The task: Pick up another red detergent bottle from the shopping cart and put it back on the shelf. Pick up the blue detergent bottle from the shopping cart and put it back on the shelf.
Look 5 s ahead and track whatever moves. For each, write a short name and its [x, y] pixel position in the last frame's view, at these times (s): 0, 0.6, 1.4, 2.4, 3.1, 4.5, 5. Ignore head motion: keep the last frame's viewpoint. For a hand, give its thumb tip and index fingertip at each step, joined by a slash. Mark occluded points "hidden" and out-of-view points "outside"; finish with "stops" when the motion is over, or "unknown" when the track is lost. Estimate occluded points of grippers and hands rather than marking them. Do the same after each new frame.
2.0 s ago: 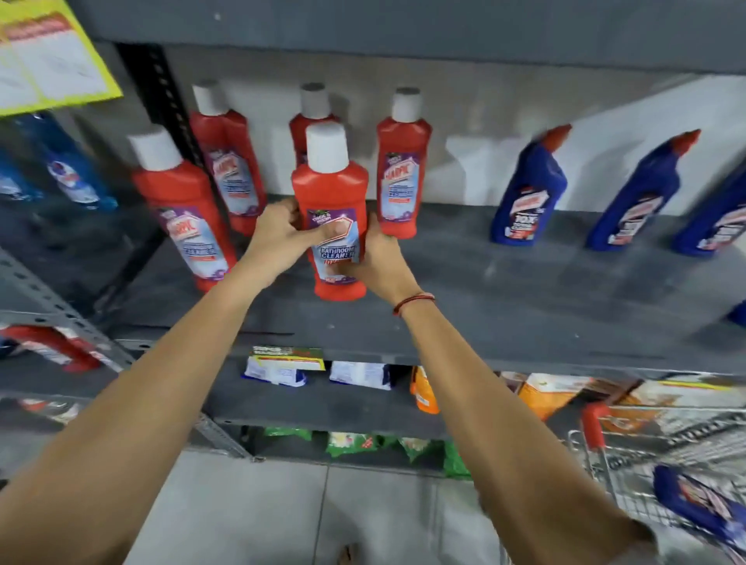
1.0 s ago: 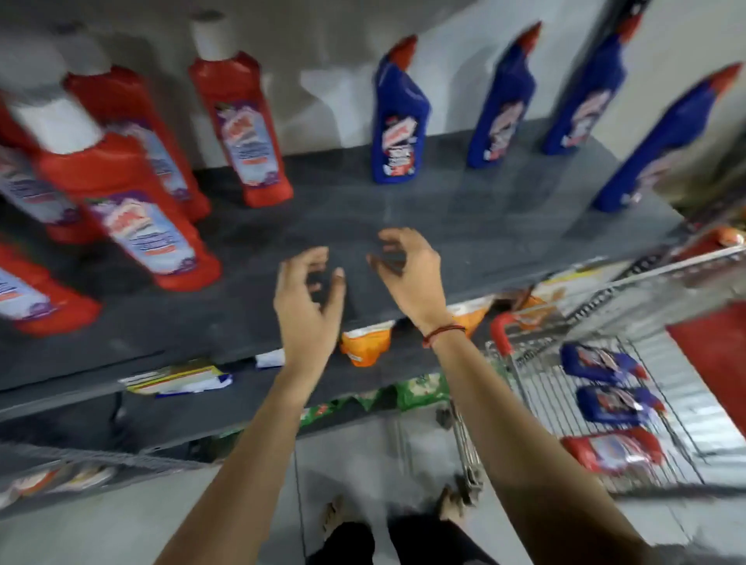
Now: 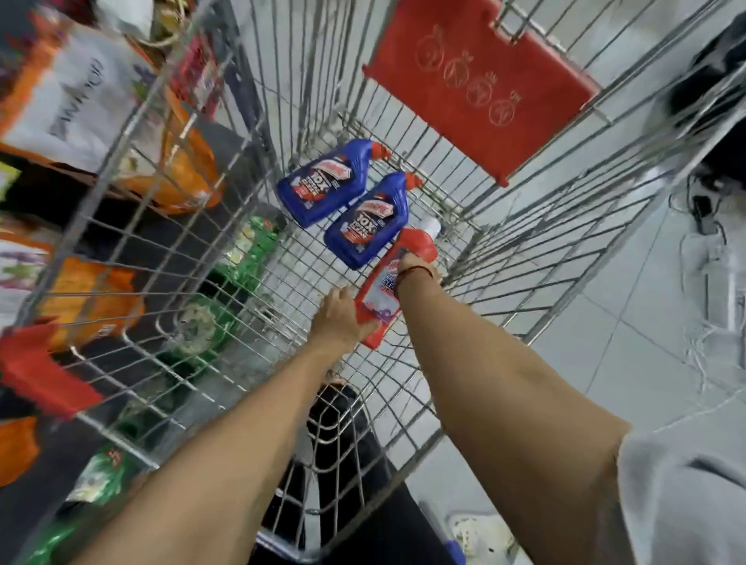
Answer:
red detergent bottle with white cap: [392, 281] [354, 275] hidden hidden hidden hidden hidden
blue detergent bottle with red cap: [371, 221] [371, 221] [371, 221] [371, 221] [369, 219] outside hidden
left hand: [382, 319]/[353, 292] [345, 346]/[311, 295] unknown
right hand: [397, 249]/[407, 265] [359, 229]/[369, 263] unknown

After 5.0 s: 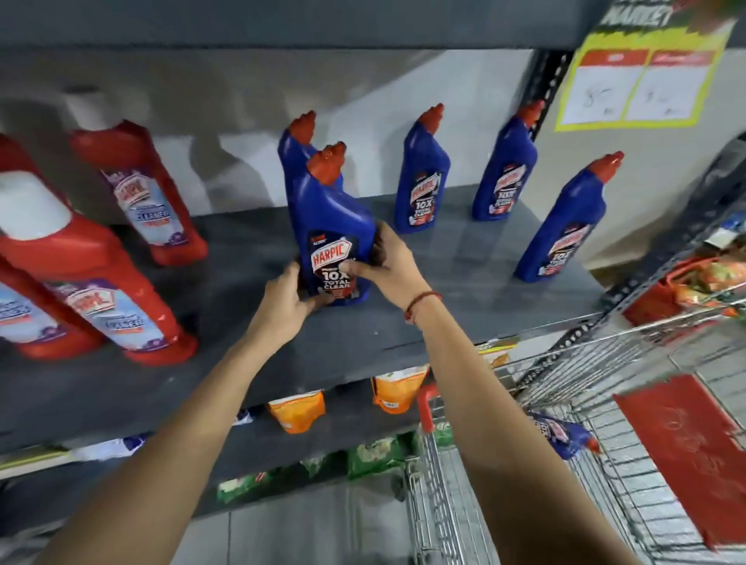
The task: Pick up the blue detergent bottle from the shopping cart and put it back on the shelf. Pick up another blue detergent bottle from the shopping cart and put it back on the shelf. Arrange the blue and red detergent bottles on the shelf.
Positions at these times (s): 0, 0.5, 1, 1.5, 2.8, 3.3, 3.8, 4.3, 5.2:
blue detergent bottle with red cap: [332, 235] [323, 271] [323, 271] [323, 271] [323, 271] [323, 271] [323, 271] [323, 271] [320, 252]
blue detergent bottle with red cap: [561, 436] [561, 436] [561, 436] [559, 434] [607, 343] [461, 245] [441, 251] [454, 245] [461, 249]
left hand: [337, 297]/[319, 267] [324, 302]/[286, 272] [545, 417]/[545, 393] [546, 452]/[540, 424] [580, 396]/[571, 355] [471, 297]/[449, 269] [430, 301]/[418, 285] [442, 294]/[425, 275] [317, 310]/[292, 277]
right hand: [342, 270]/[356, 231] [361, 279]/[379, 244] [565, 394]/[570, 399] [554, 432]/[549, 450] [602, 353]/[616, 341] [475, 277]/[488, 240] [455, 308]/[460, 276] [458, 299]/[465, 269] [344, 305]/[359, 269]

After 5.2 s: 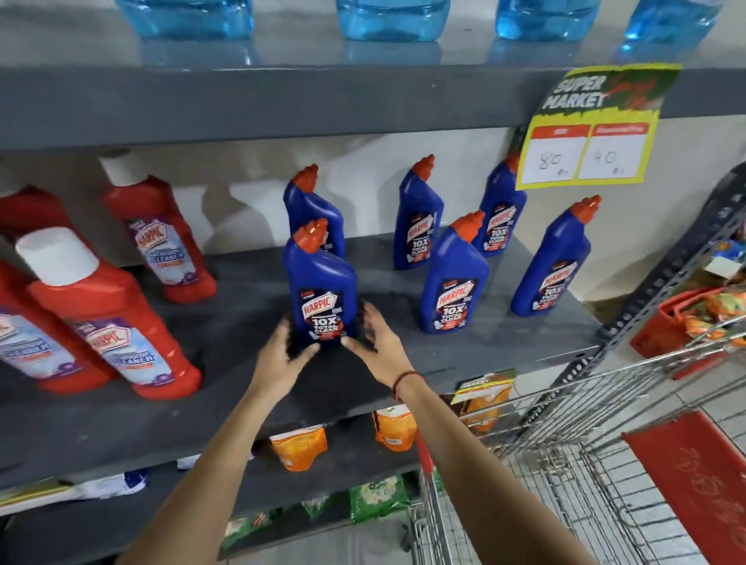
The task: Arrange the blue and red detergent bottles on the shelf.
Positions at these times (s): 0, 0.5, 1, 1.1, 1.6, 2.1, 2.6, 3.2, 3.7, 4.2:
red detergent bottle with white cap: [31, 338] [31, 338] [31, 338] [31, 338] [31, 338] [31, 338] [31, 338] [43, 312] [9, 330] outside
red detergent bottle with white cap: [111, 326] [111, 326] [111, 326] [111, 326] [131, 323] [134, 310] stops
blue detergent bottle with red cap: [321, 290] [334, 298] stops
left hand: [318, 345]/[294, 314] [330, 350]/[313, 333] [257, 371]/[249, 353] [189, 404]/[182, 405] [162, 398]/[152, 362] [165, 382]/[148, 361] [122, 398]/[125, 372] [63, 391]/[56, 357] [37, 410]/[35, 376] [32, 417]/[27, 381]
right hand: [343, 341]/[358, 305] [347, 346]/[358, 314] [333, 357]/[348, 348] [283, 381]/[293, 374] [174, 393]/[191, 351] [177, 376]/[188, 345] [193, 369]/[210, 352] [74, 379]/[107, 343] [45, 400]/[81, 361] [43, 408]/[76, 371]

